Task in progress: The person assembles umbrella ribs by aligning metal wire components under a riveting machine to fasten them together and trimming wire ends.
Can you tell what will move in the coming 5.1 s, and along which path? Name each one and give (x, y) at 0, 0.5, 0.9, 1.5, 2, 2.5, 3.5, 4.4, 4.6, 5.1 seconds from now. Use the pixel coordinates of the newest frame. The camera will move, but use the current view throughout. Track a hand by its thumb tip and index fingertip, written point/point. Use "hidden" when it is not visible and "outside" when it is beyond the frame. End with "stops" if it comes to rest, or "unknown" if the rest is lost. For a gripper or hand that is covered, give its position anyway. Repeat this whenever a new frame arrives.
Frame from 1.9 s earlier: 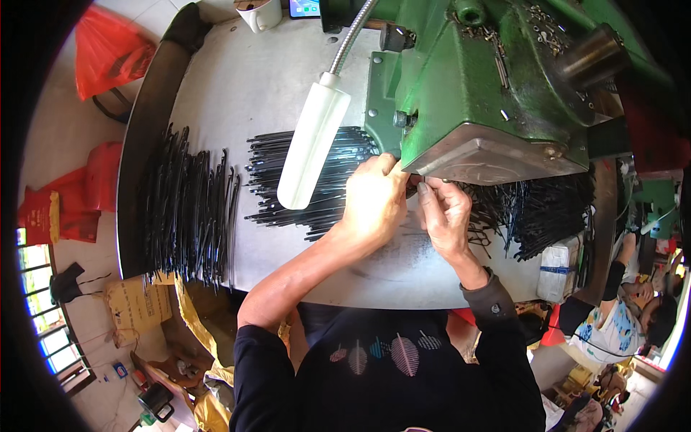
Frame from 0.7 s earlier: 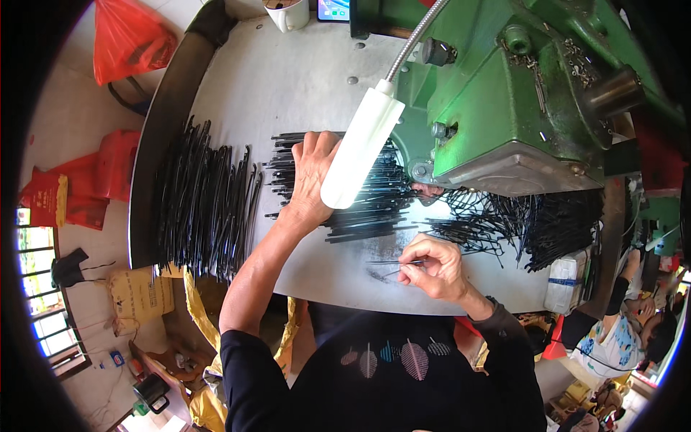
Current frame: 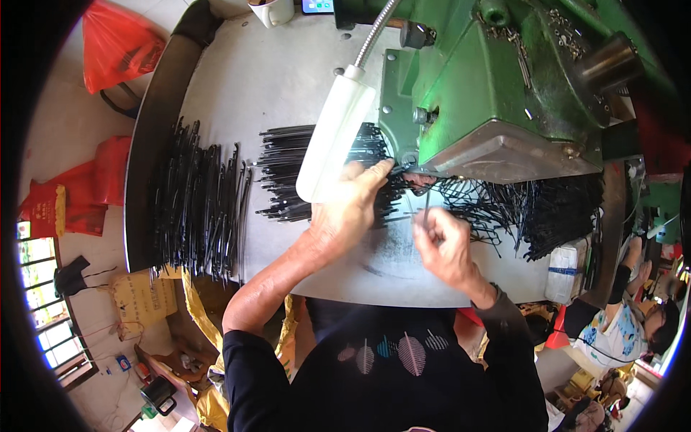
short black link with thin wire: (426, 211) (438, 209) (437, 210) (448, 197) (451, 194) (424, 202) (443, 175) (441, 179) (439, 177) (435, 174)
black channel umbrella rib: (391, 168) (399, 175) (401, 175) hidden hidden (398, 194) (397, 157) stops
left hand: (378, 181)/(388, 163) (388, 186)/(392, 175) (391, 188)/(394, 176) (401, 191)/(414, 165) (398, 205)/(408, 172) (382, 207)/(386, 221) (395, 159)/(405, 152) (404, 152)/(414, 155) (397, 150)/(408, 153) (400, 148)/(408, 152)
right hand: (418, 228)/(422, 229) (429, 209)/(430, 199) (427, 208)/(428, 197) (436, 200)/(435, 191) (436, 197)/(434, 193) (433, 190)/(420, 191) (485, 170)/(474, 160) (484, 173)/(476, 162) (483, 176)/(476, 160) (484, 176)/(472, 168)

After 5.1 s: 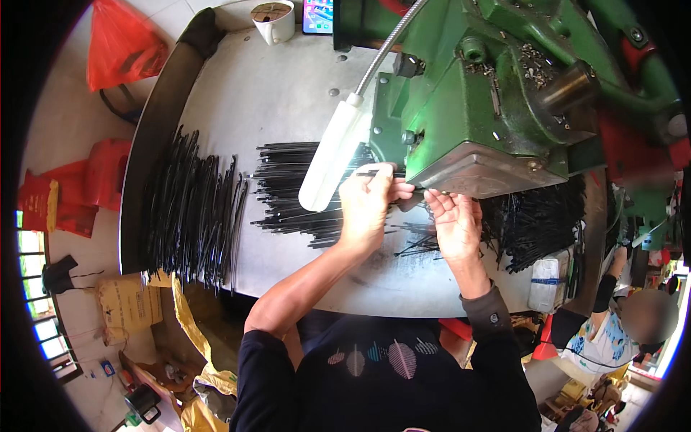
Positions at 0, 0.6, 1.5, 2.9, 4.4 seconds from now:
short black link with thin wire: (421, 191) (434, 191) (431, 282) hidden hidden
black channel umbrella rib: (383, 174) (389, 168) (414, 260) (378, 247) (383, 244)
long thin black rib wire: hidden hidden hidden (429, 261) (414, 251)
left hand: (389, 166)/(396, 170) (391, 162)/(397, 168) (375, 232)/(383, 233) (405, 204)/(404, 194) (416, 199)/(420, 184)
right hand: (467, 193)/(456, 186) (479, 187)/(469, 177) (499, 232)/(500, 227) (416, 198)/(413, 199) (425, 194)/(419, 194)

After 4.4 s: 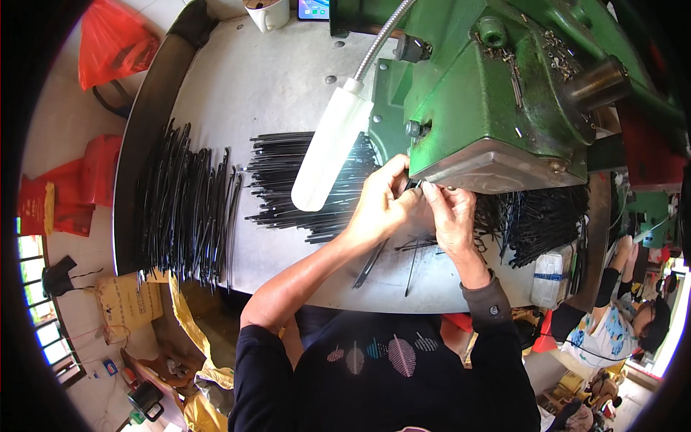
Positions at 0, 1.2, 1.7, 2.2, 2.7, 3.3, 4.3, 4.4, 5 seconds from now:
black channel umbrella rib: (383, 240) (383, 236) (393, 245) (398, 246) (400, 245) (398, 242) (402, 249) (402, 251) (308, 236)
long thin black rib wire: (416, 246) hidden (405, 262) (409, 264) (411, 262) (409, 261) (415, 268) (414, 268) (321, 268)
left hand: (417, 193)/(422, 176) (417, 190)/(420, 174) (423, 194)/(421, 173) (427, 187)/(423, 170) (427, 179)/(421, 174) (422, 179)/(418, 175) (420, 185)/(421, 176) (424, 186)/(423, 180) (222, 190)/(208, 173)
right hand: (427, 186)/(421, 186) (436, 187)/(430, 193) (408, 230)/(403, 248) (415, 224)/(407, 243) (416, 219)/(409, 238) (418, 213)/(406, 231) (422, 218)/(410, 240) (422, 219)/(409, 238) (432, 252)/(430, 242)

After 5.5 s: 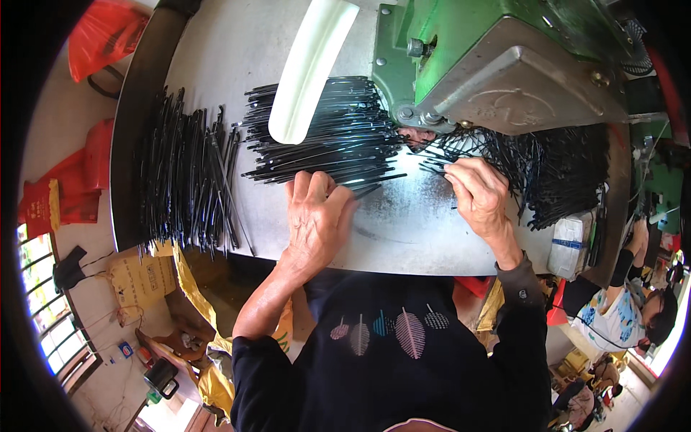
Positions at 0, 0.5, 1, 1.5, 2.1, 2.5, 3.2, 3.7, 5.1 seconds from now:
black channel umbrella rib: (362, 193) (381, 164) hidden hidden hidden hidden hidden (422, 132) (361, 190)
short black link with thin wire: (434, 170) (417, 173) (423, 152) (423, 149) (441, 134) (442, 135) hidden hidden (468, 210)
dark metal pliers: hidden hidden hidden hidden hidden hidden hidden (615, 238) (500, 225)
left hand: (347, 203)/(347, 197) (373, 176)/(375, 163) (387, 146)/(402, 128) (387, 143)/(404, 124) (420, 141)/(422, 125) (422, 138)/(425, 123) (411, 147)/(418, 117) (413, 140)/(416, 136) (461, 217)/(468, 228)
right hand: (449, 175)/(450, 167) (425, 182)/(423, 174) (422, 163)/(420, 152) (423, 160)/(420, 151) (439, 141)/(435, 136) (439, 141)/(437, 138) (441, 144)/(435, 145) (479, 206)/(495, 188) (499, 242)/(508, 215)

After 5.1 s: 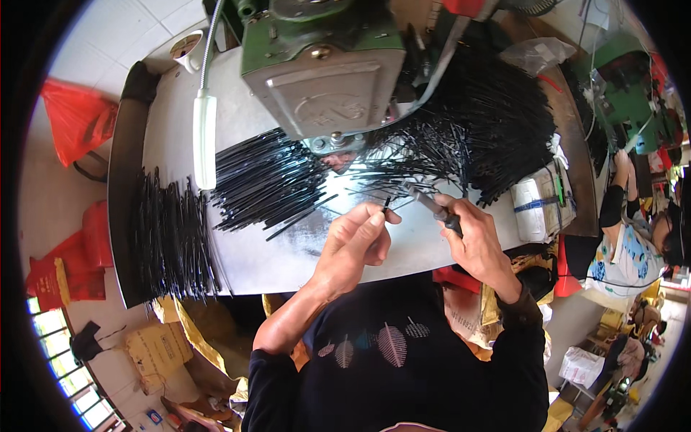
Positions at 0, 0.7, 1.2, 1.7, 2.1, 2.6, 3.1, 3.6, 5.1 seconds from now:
short black link with thin wire: (387, 205) (370, 208) (374, 215) (394, 264) (392, 261) (364, 204) (389, 221) (392, 222) (377, 194)
dark metal pliers: (438, 212) (411, 213) (409, 217) (411, 253) (405, 254) (471, 232) (586, 165) (564, 161) (569, 189)
green-handled cutter: (560, 189) (560, 189) (560, 189) (560, 189) (560, 189) (560, 189) (560, 189) hidden (406, 216)
left hand: (380, 213)/(395, 222) (366, 216)/(373, 221) (367, 223)/(376, 230) (391, 267)/(391, 277) (389, 266)/(392, 276) (369, 217)/(375, 229) (385, 231)/(394, 227) (384, 230)/(395, 229) (373, 203)/(384, 201)
right hand: (446, 228)/(443, 200) (433, 226)/(421, 188) (426, 229)/(422, 195) (414, 254)/(420, 236) (407, 263)/(416, 248) (483, 240)/(492, 219) (576, 176)/(585, 189) (552, 177)/(558, 177) (393, 217)/(400, 205)

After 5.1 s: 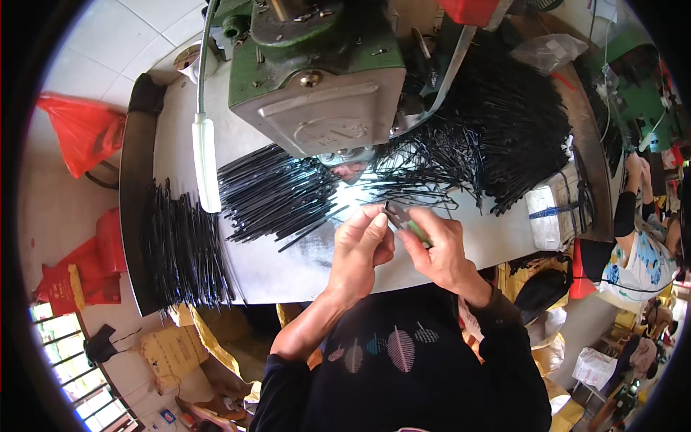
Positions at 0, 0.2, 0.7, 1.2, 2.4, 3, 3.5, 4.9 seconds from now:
short black link with thin wire: (385, 207) (382, 209) (382, 211) (377, 214) hidden hidden hidden outside
green-handled cutter: (415, 230) (412, 241) (410, 235) (395, 228) (581, 196) (570, 194) stops
left hand: (381, 217)/(392, 213) (379, 218)/(390, 214) (380, 221)/(384, 227) (375, 225)/(377, 232) (346, 342)/(356, 343) unknown
right hand: (402, 230)/(409, 218) (399, 241)/(411, 238) (390, 229)/(407, 236) (386, 231)/(393, 243) (571, 186)/(583, 176) (500, 193)/(506, 183) (469, 196)/(473, 188) (452, 208)/(453, 186)

